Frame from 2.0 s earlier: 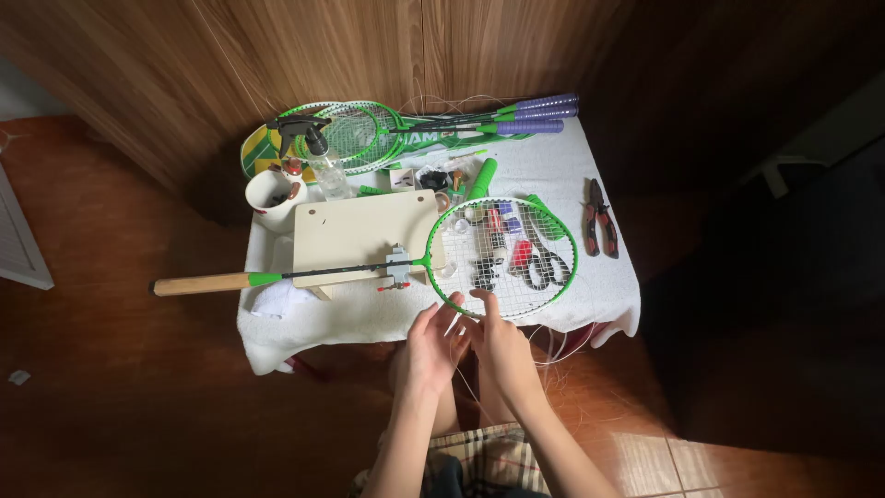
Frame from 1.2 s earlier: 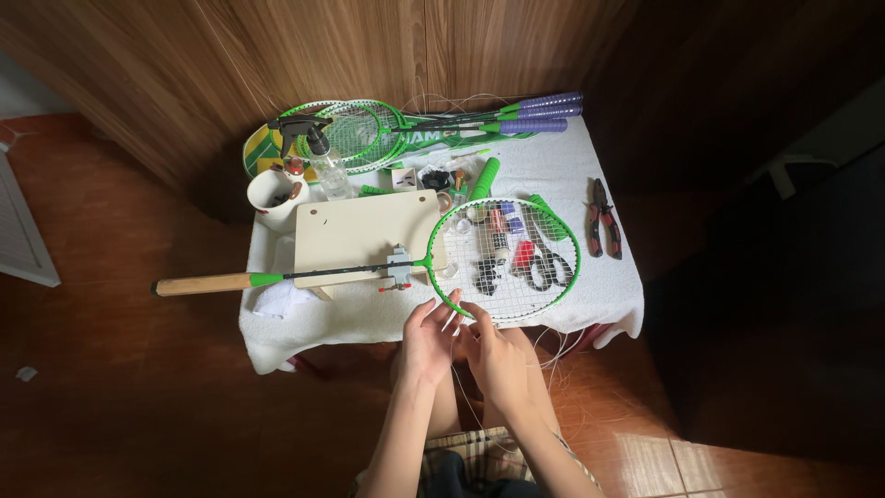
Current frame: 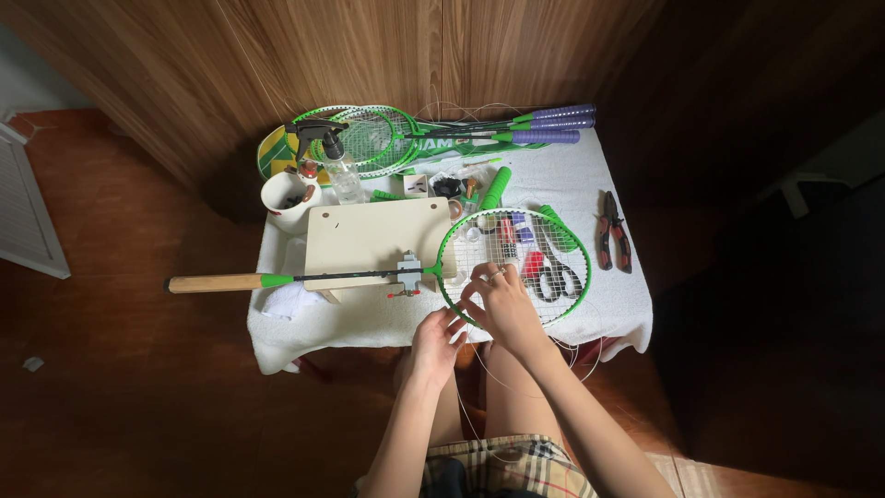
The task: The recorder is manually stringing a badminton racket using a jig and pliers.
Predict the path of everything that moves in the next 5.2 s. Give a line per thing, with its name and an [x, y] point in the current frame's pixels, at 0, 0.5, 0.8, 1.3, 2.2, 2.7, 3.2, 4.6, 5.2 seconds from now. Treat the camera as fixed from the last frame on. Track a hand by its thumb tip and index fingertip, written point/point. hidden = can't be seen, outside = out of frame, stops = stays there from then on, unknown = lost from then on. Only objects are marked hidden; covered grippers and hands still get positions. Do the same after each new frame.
left hand: [441, 311]/[450, 309] [441, 305]/[451, 304] [440, 307]/[450, 306] [440, 305]/[451, 303] [439, 309]/[450, 307] [435, 309]/[452, 299] [436, 301]/[455, 296] [433, 299]/[454, 291] [431, 296]/[454, 288]
right hand: [469, 307]/[469, 293] [468, 291]/[470, 272] [469, 301]/[468, 292] [464, 302]/[463, 294] [467, 301]/[467, 292] [472, 298]/[469, 294] [463, 283]/[459, 279] [468, 292]/[466, 285] [459, 283]/[454, 274]

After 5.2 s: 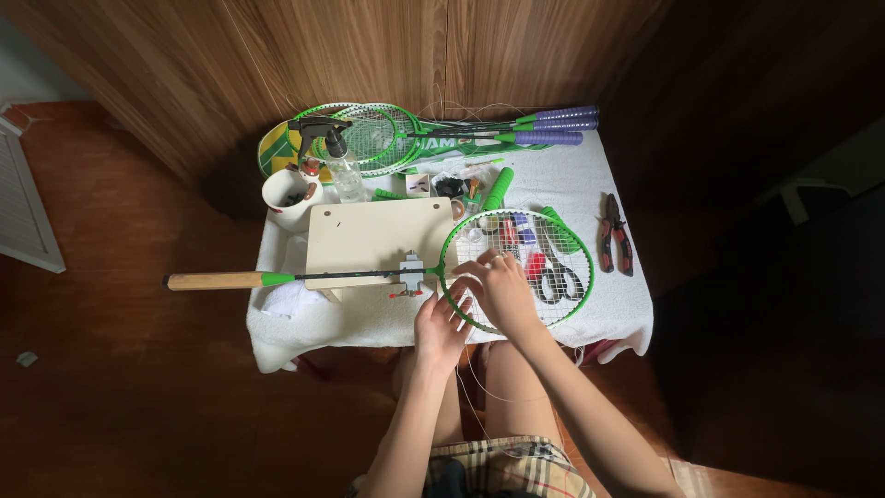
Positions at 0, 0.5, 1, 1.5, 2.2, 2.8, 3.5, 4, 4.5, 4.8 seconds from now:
left hand: [434, 294]/[457, 286] [439, 290]/[457, 284] [442, 290]/[460, 282] [438, 283]/[455, 277] [442, 287]/[462, 277] [432, 279]/[452, 266] [435, 276]/[457, 264] [433, 280]/[458, 264] [433, 273]/[455, 258] [430, 274]/[456, 255]
right hand: [463, 282]/[458, 273] [464, 276]/[469, 270] [468, 280]/[469, 272] [464, 272]/[461, 263] [463, 268]/[465, 261] [466, 268]/[469, 264] [463, 250]/[463, 248] [461, 259]/[466, 251] [465, 259]/[469, 255] [464, 251]/[462, 243]

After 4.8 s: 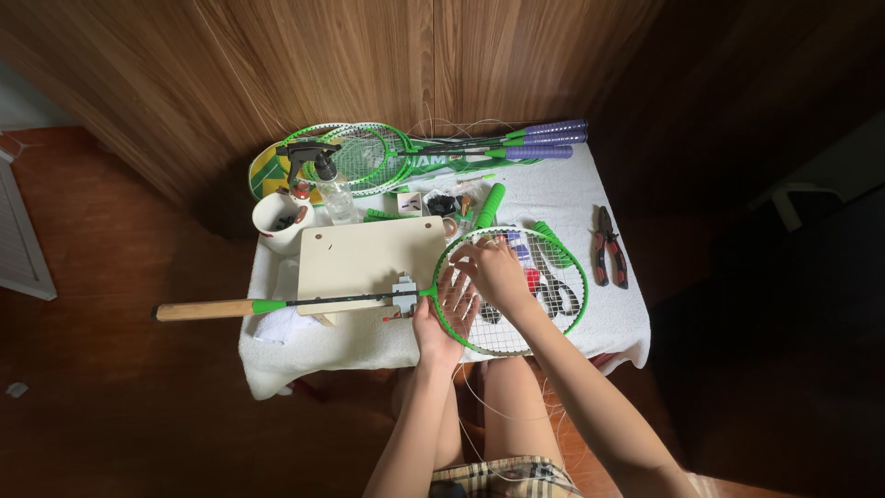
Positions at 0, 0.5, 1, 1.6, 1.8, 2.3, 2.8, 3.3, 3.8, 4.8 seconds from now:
left hand: [425, 290]/[450, 270] [431, 287]/[457, 269] [429, 287]/[457, 270] [431, 286]/[457, 266] [434, 283]/[457, 262] [439, 280]/[461, 261] [438, 279]/[461, 260] [441, 282]/[461, 262] [419, 343]/[438, 367] [437, 237]/[449, 238]
right hand: [458, 266]/[456, 259] [459, 259]/[457, 257] [455, 265]/[461, 259] [467, 264]/[468, 261] [462, 264]/[467, 259] [463, 256]/[460, 253] [459, 247]/[462, 241] [474, 210]/[470, 211] [476, 249]/[473, 239] [474, 258]/[481, 256]

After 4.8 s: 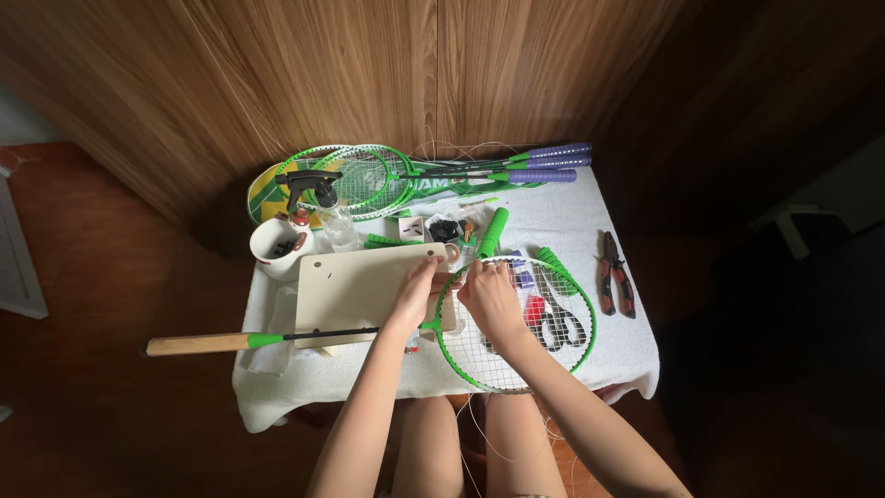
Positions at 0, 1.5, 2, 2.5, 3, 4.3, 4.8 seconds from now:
thin white racket string: [470, 400] [468, 399] [461, 393] [458, 276] [461, 255] [456, 256] [454, 259]
left hand: [433, 260]/[445, 260] [453, 265]/[456, 267] [433, 232]/[429, 230] [437, 284]/[429, 291] stops
right hand: [470, 283]/[478, 281] [461, 283]/[466, 279] [444, 263]/[446, 250] [478, 194]/[470, 198] [565, 43]/[559, 38] [562, 94]/[578, 88] [469, 181]/[460, 175]

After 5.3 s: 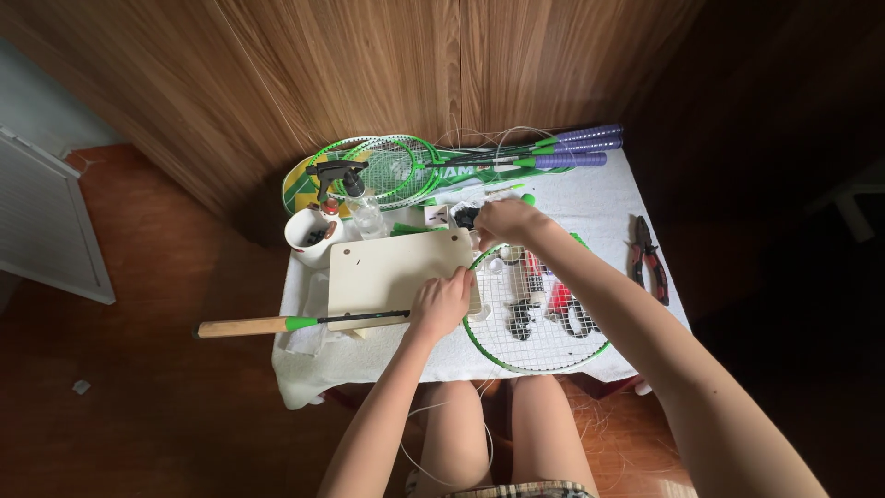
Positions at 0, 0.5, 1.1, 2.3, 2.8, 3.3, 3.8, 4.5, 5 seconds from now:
thin white racket string: [481, 250] [485, 247] [476, 253] [486, 251] [474, 243] [473, 235] [475, 228] [472, 230] [469, 238]
left hand: [469, 278]/[461, 284] [471, 278]/[461, 285] [467, 276]/[460, 281] [467, 278]/[459, 285] [468, 276]/[460, 282] [467, 276]/[460, 279] [471, 326]/[482, 319] [466, 302]/[479, 291] [469, 277]/[471, 260]
right hand: [477, 250]/[490, 238] [557, 147]/[555, 131] [476, 255]/[473, 244] [510, 237]/[517, 243] [461, 228]/[463, 241] [470, 210]/[469, 220] [473, 200]/[469, 214] [468, 200]/[468, 216] [463, 223]/[460, 228]

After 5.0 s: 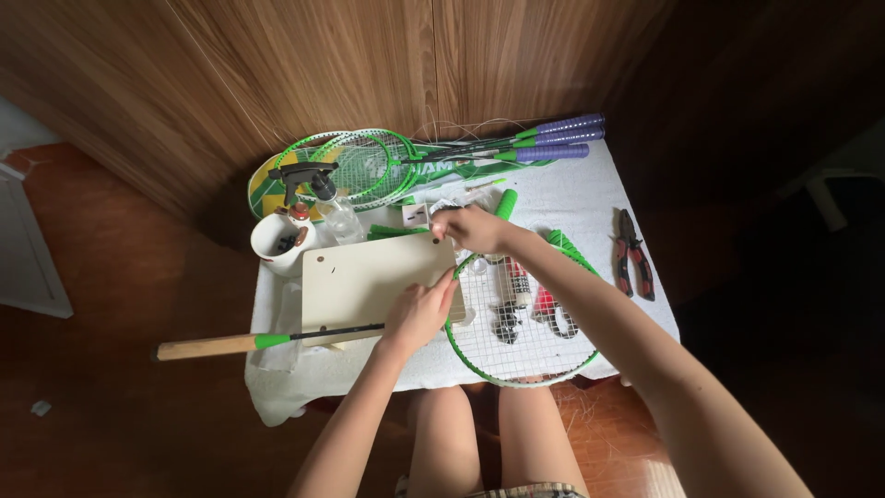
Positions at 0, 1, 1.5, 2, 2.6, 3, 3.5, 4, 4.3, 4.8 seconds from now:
thin white racket string: [449, 245] [474, 254] [466, 275] [447, 282] [455, 255] stops
left hand: [451, 286]/[452, 268] [446, 276]/[443, 259] [466, 288]/[457, 289] [444, 286]/[452, 297] [445, 373]/[456, 385] [454, 362]/[467, 372] [462, 356]/[476, 357] [459, 356]/[475, 356] [449, 342]/[471, 325] [440, 308]/[464, 274]
right hand: [442, 229]/[439, 234] [507, 258]/[486, 251] [475, 280]/[469, 267] [456, 284]/[446, 277] [457, 252]/[455, 255] [456, 254]/[456, 257] [454, 253]/[457, 258] [465, 251]/[466, 265] [451, 251]/[454, 254] [451, 256]/[456, 258]

